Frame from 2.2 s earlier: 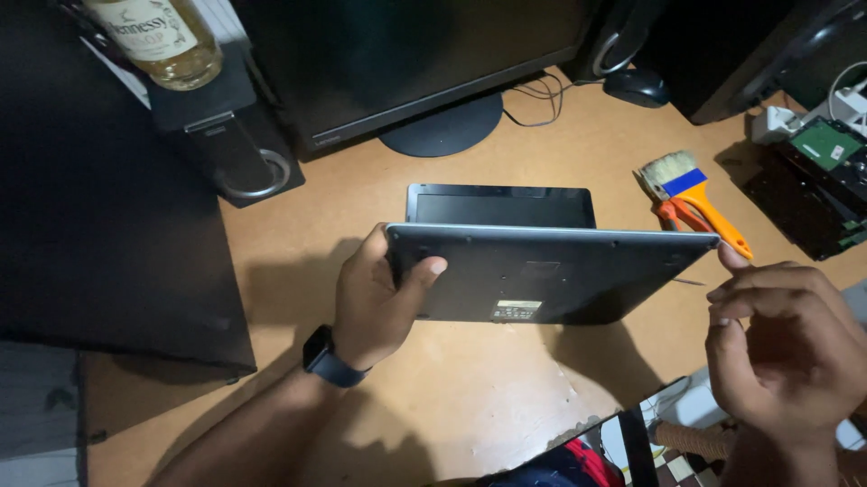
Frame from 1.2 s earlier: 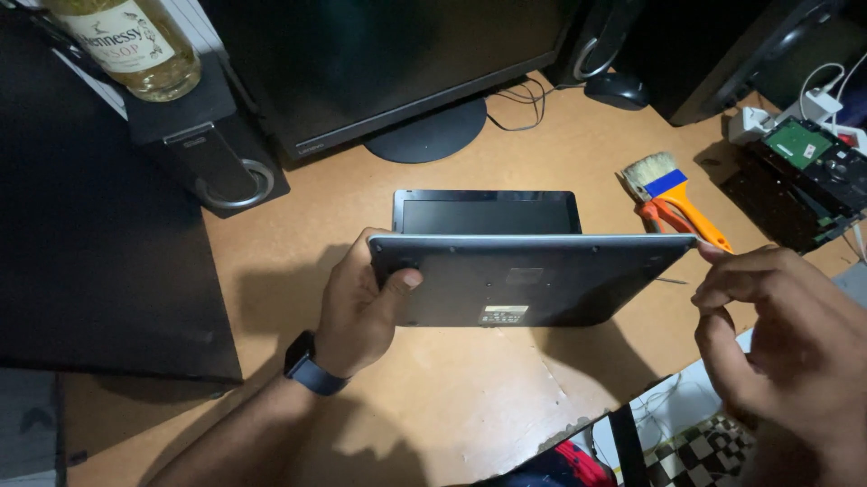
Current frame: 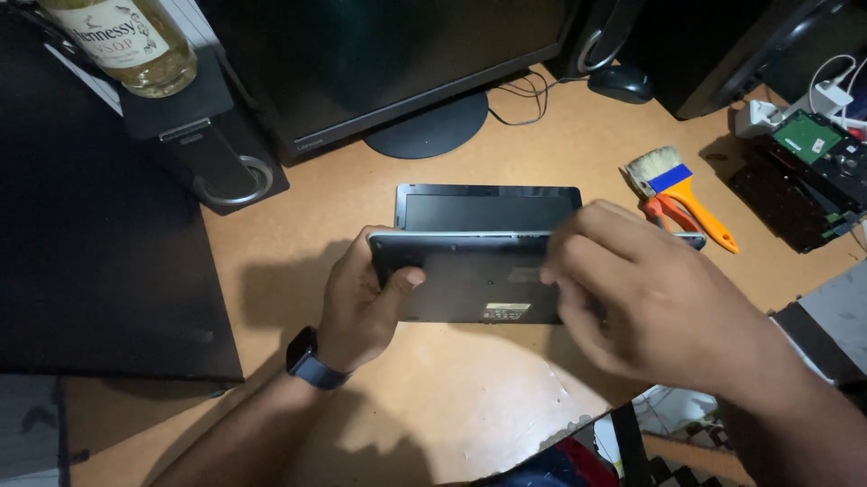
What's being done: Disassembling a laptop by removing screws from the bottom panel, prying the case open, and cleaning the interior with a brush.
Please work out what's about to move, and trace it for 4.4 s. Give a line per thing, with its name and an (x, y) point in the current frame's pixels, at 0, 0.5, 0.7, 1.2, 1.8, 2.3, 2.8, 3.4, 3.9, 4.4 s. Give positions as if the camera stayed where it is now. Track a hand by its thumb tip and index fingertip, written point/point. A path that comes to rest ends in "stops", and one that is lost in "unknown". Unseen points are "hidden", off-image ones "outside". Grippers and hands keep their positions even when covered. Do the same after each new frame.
silver laptop: (509, 252) (553, 238) (547, 240) (523, 243) (533, 225) (548, 197) (536, 211) (531, 242) (524, 257) (514, 249)
black laptop bottom cover: (518, 279) (593, 269) (594, 275) (540, 279) (618, 268) (476, 285) (508, 273) (528, 287) (541, 328) (540, 378)
left hand: (418, 270)/(408, 243) (418, 269)/(407, 236) (388, 253)/(407, 244) (376, 224)/(406, 258) (457, 223)/(450, 252) (492, 220)/(467, 237) (502, 218)/(490, 240) (499, 215)/(492, 234) (494, 223)/(500, 222) (489, 197)/(496, 195)
right hand: (568, 277)/(560, 280) (478, 297)/(484, 305) (417, 294)/(450, 310) (365, 304)/(361, 291) (514, 284)/(522, 315) (508, 263)/(509, 235) (499, 274)/(527, 233) (506, 297)/(548, 262) (519, 343)/(552, 322) (573, 447)/(562, 394)

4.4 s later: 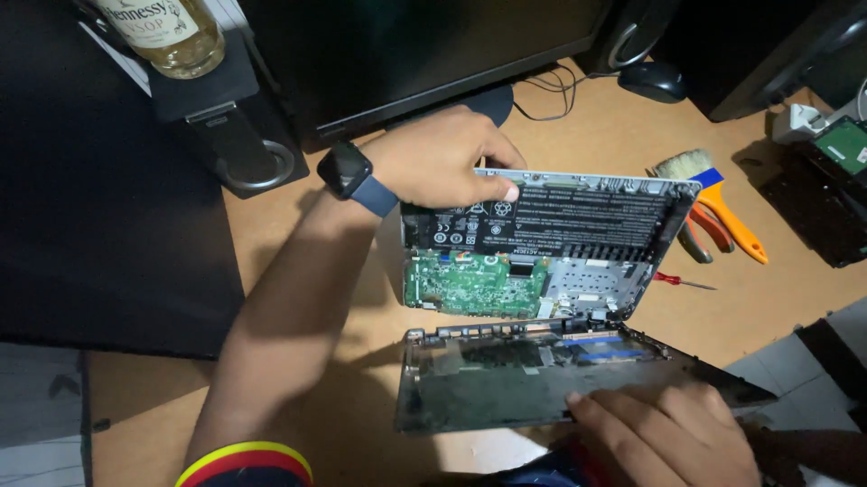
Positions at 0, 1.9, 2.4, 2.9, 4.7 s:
silver laptop: (535, 246) (505, 247) (502, 261) (483, 279) (518, 266)
black laptop bottom cover: (555, 379) hidden hidden (760, 287) hidden
left hand: (513, 192)/(520, 190) (474, 182)/(479, 174) (458, 198)/(462, 189) (434, 227)/(436, 215) (578, 359)/(539, 310)

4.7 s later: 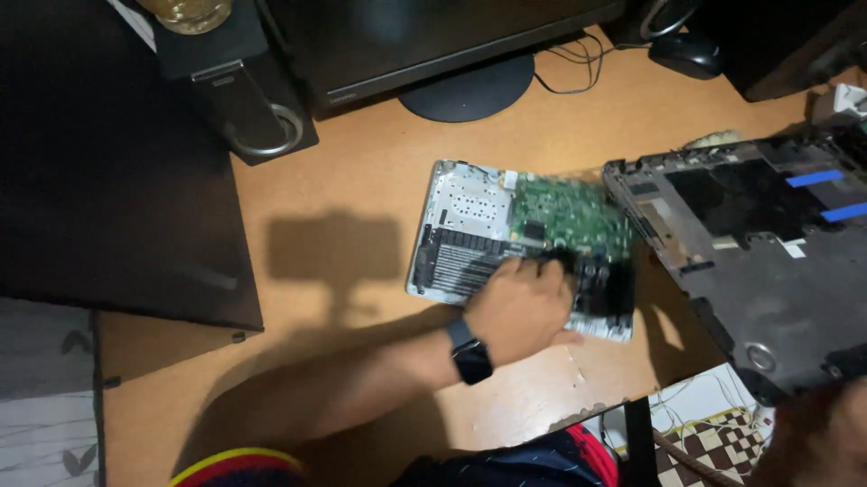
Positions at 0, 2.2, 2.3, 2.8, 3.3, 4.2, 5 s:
orange-handled paintbrush: (715, 139) (654, 274) (619, 262) (416, 296) (516, 287) (463, 331) (441, 307)
left hand: (582, 344)/(545, 293) (435, 240)/(439, 223) (436, 241)/(438, 219) (417, 230)/(430, 216) (420, 229)/(427, 219) (417, 226)/(427, 212) (423, 230)/(429, 215)

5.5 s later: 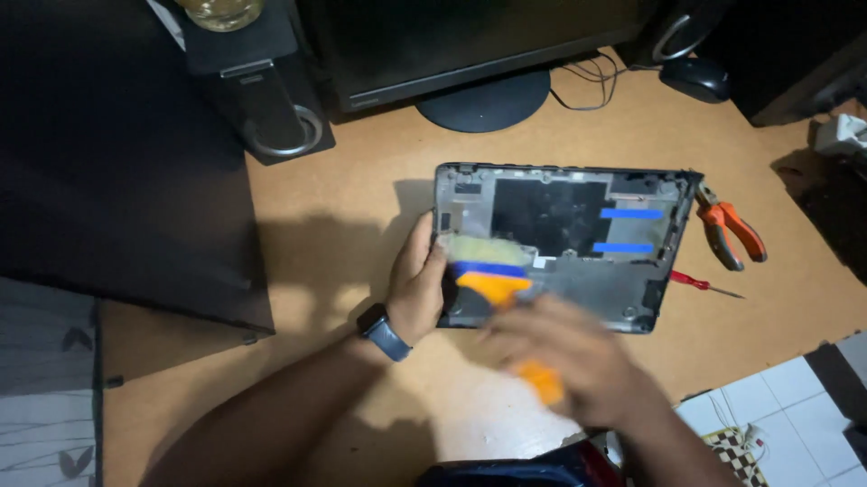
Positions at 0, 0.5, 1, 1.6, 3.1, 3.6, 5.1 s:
black laptop bottom cover: (558, 249) (546, 246) (551, 250) (554, 250) (553, 251) (555, 267) (554, 259)
orange-handled paintbrush: (497, 294) (490, 329) (626, 261) (667, 240) (743, 268) (717, 264) (622, 239)
left hand: (440, 231)/(455, 211) (420, 221)/(454, 215) (434, 223)/(452, 218) (439, 223)/(455, 224) (442, 223)/(457, 225) (449, 226)/(463, 229) (446, 221)/(447, 205)
right hand: (529, 374)/(487, 344) (527, 388)/(487, 379) (681, 298)/(668, 291) (656, 307)/(640, 298) (792, 307)/(775, 309) (760, 284)/(733, 299) (607, 304)/(606, 262)

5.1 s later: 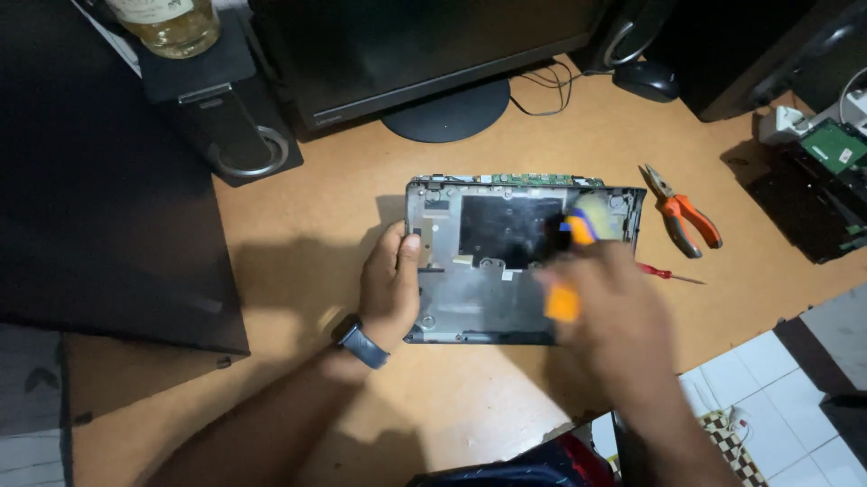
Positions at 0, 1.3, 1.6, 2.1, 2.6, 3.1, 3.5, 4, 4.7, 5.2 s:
orange-handled paintbrush: (578, 241) (535, 243) (462, 313) (456, 304) (449, 359) (565, 302) (531, 358) (541, 316) (629, 307) (632, 346)
left hand: (414, 233)/(415, 217) (404, 237)/(423, 230) (394, 234)/(422, 230) (396, 232)/(424, 222) (397, 233)/(422, 220) (397, 231)/(424, 224) stops
right hand: (571, 304)/(565, 264) (536, 313)/(526, 305) (485, 369)/(478, 365) (486, 333)/(476, 328) (474, 365)/(467, 361) (602, 326)/(590, 321) (583, 394)/(569, 388) (546, 400)/(546, 382) (651, 389)/(634, 383) (692, 382)/(672, 373)

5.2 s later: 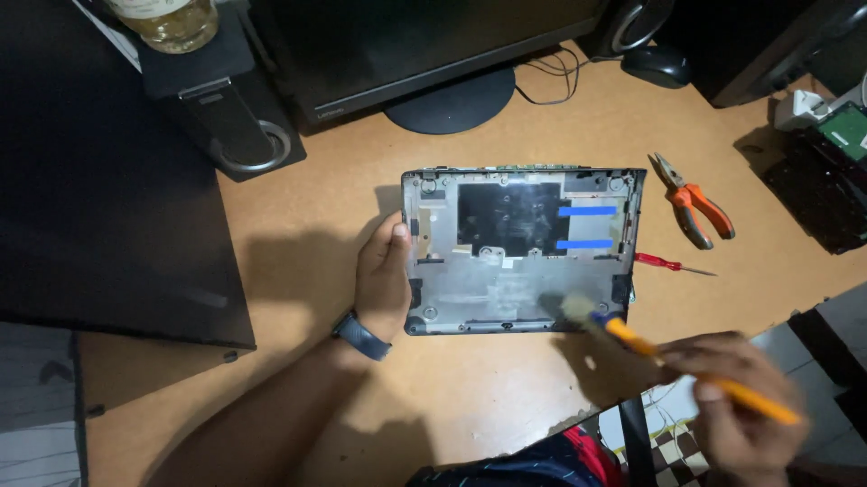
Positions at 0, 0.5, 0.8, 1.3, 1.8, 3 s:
silver laptop: (512, 166) (512, 166) (512, 166) (512, 166) (522, 236) (501, 268)
black laptop bottom cover: (520, 252) (534, 282) (538, 295) (692, 190) (684, 175) (660, 182)
orange-handled paintbrush: (637, 340) (706, 369) (692, 400) (782, 312) (771, 286) (717, 176)
left hand: (400, 223)/(427, 222) (418, 222)/(426, 247) (445, 213)/(465, 225) (460, 255)/(474, 218) (462, 255)/(454, 234) (439, 303)/(433, 269)
right hand: (697, 376)/(678, 367) (731, 286)/(699, 292) (660, 326)/(660, 350) (784, 252)/(790, 271) (767, 228)/(762, 249) (752, 196)/(757, 180)

